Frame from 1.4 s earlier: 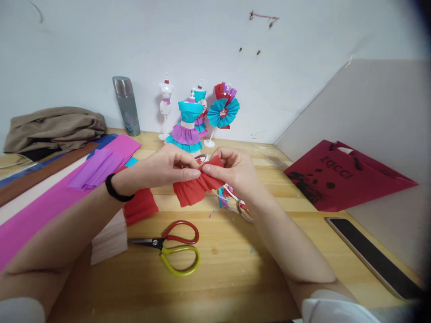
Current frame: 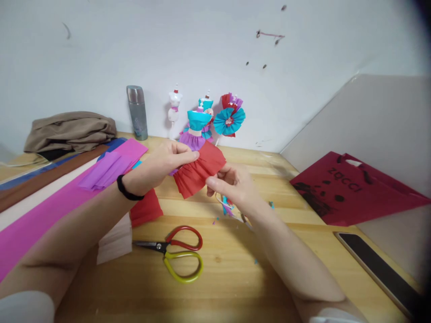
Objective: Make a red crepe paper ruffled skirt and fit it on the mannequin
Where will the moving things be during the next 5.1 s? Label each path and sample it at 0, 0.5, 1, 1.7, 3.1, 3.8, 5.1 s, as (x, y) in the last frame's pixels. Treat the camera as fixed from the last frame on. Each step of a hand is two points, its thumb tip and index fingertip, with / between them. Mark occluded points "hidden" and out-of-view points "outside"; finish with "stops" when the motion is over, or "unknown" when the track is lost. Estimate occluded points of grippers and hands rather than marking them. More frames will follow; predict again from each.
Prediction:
pleated red crepe paper ruffle: (199, 170) (201, 168) (207, 182) (209, 178) (206, 182) (209, 178) (212, 184)
left hand: (200, 154)/(178, 164) (200, 153)/(181, 165) (207, 168)/(196, 179) (209, 168)/(200, 177) (212, 169)/(200, 179) (205, 168)/(196, 180) (207, 176)/(201, 187)
right hand: (200, 179)/(205, 180) (198, 215)/(207, 223) (213, 169)/(217, 170) (213, 169)/(218, 177) (212, 169)/(215, 178) (213, 168)/(218, 173) (209, 176)/(220, 178)

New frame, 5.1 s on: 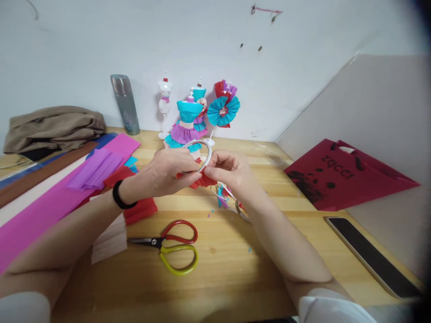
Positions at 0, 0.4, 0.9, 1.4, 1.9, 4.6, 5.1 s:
pleated red crepe paper ruffle: (203, 180) (203, 182) (185, 173) (174, 177) (174, 177) (148, 165) (145, 160)
thin white tape roll: (197, 155) (201, 157) (200, 154) (189, 152) (187, 152) (170, 161) (167, 156)
left hand: (198, 172)/(193, 184) (200, 173)/(193, 180) (184, 162)/(180, 172) (173, 152)/(172, 162) (171, 151)/(170, 162) (164, 149)/(154, 158) (159, 146)/(148, 156)
right hand: (200, 172)/(212, 173) (197, 169)/(203, 169) (238, 131)/(232, 164) (220, 145)/(205, 158) (208, 152)/(206, 152) unknown

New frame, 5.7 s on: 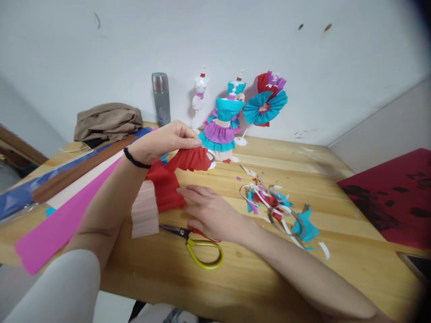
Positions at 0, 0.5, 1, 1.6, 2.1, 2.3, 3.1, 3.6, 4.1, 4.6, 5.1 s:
pleated red crepe paper ruffle: (191, 160) (188, 155) (197, 161) (195, 160) (193, 158) (193, 159) (190, 156) (192, 159) (214, 176) stops
thin white tape roll: (208, 157) (205, 151) (215, 158) (213, 157) (212, 156) (213, 156) (206, 152) (207, 158) (228, 163) stops
red crepe paper strip: (165, 185) (185, 185) (182, 186) (204, 199) (215, 209) (213, 208) (232, 217) (249, 216) (275, 201) (246, 191) (246, 190)
left hand: (204, 146)/(188, 156) (200, 140)/(192, 151) (209, 149)/(201, 157) (211, 149)/(200, 157) (208, 146)/(198, 154) (207, 145)/(198, 154) (208, 129)/(200, 142) (214, 141)/(205, 151) (225, 169)/(218, 170) (222, 167)/(216, 168) (222, 170)/(216, 172)
right hand: (192, 229)/(190, 230) (206, 195)/(220, 202) (203, 214)/(204, 216) (201, 196)/(195, 176) (215, 183)/(207, 179) (209, 188)/(208, 187) (227, 196)/(219, 188) (226, 199)/(224, 191) (256, 164)/(258, 161) (246, 165)/(245, 164) (246, 175)/(252, 176)

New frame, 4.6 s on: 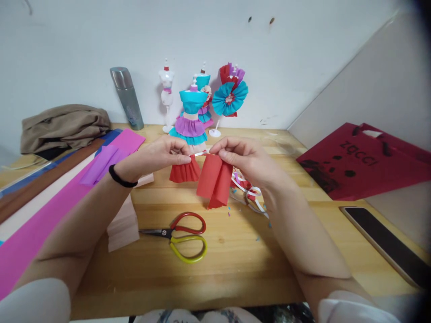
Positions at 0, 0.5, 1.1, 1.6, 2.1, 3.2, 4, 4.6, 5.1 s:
pleated red crepe paper ruffle: (185, 170) (185, 172) (186, 176) (185, 177) (185, 177) (184, 180) (189, 177) (191, 178) (194, 175)
red crepe paper strip: (215, 180) (215, 180) (225, 193) (221, 191) (222, 191) (217, 193) (216, 190) stops
left hand: (193, 161)/(188, 163) (192, 164)/(188, 167) (196, 168)/(190, 170) (197, 169)/(188, 171) (197, 169)/(189, 171) (195, 171)/(189, 172) (194, 167)/(188, 172) (200, 171)/(192, 173) (199, 160)/(188, 173)
right hand: (213, 155)/(212, 155) (213, 166)/(219, 165) (203, 167)/(214, 173) (201, 167)/(210, 171) (202, 168)/(211, 172) (200, 169)/(208, 173) (205, 167)/(202, 161) (207, 167)/(204, 171) (205, 162)/(201, 158)

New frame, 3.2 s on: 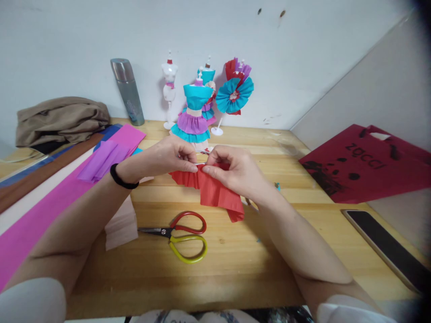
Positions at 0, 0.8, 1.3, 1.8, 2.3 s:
pleated red crepe paper ruffle: (186, 179) (191, 176) (192, 177) (196, 174) (192, 169)
red crepe paper strip: (220, 193) (219, 190) (220, 190) (220, 187) (221, 179)
left hand: (197, 170)/(191, 170) (196, 166)/(190, 171) (202, 169)/(194, 172) (202, 158)/(190, 171) (201, 154)/(193, 165)
right hand: (203, 168)/(211, 172) (207, 165)/(204, 159) (209, 165)/(206, 170) (208, 160)/(203, 156) (206, 157)/(216, 154)

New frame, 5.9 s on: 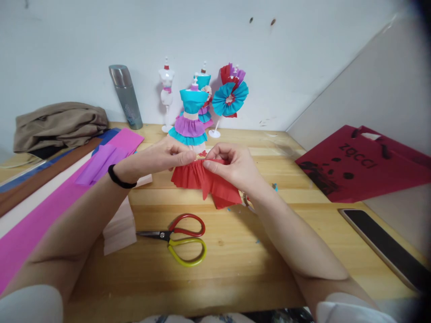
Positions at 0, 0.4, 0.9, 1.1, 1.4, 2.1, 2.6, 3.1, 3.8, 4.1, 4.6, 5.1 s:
pleated red crepe paper ruffle: hidden (187, 181) (183, 174) (182, 170) (184, 172) (186, 173) (187, 174) (191, 174) (185, 176) (183, 170) (185, 173) (187, 173)
red crepe paper strip: (220, 185) (219, 186) (211, 181) (210, 178) (217, 182) (217, 185) (218, 185) (219, 187) (217, 186) (211, 176) (217, 186) (220, 184)
right hand: (202, 163)/(209, 165) (201, 164)/(205, 164) (201, 163)/(199, 155) (202, 161)/(204, 156) (203, 161)/(207, 162) (202, 161)/(204, 164) (203, 161)/(210, 164) (201, 164)/(205, 159) (199, 163)/(200, 159) (203, 154)/(208, 153) (201, 164)/(204, 166) (203, 160)/(208, 164)

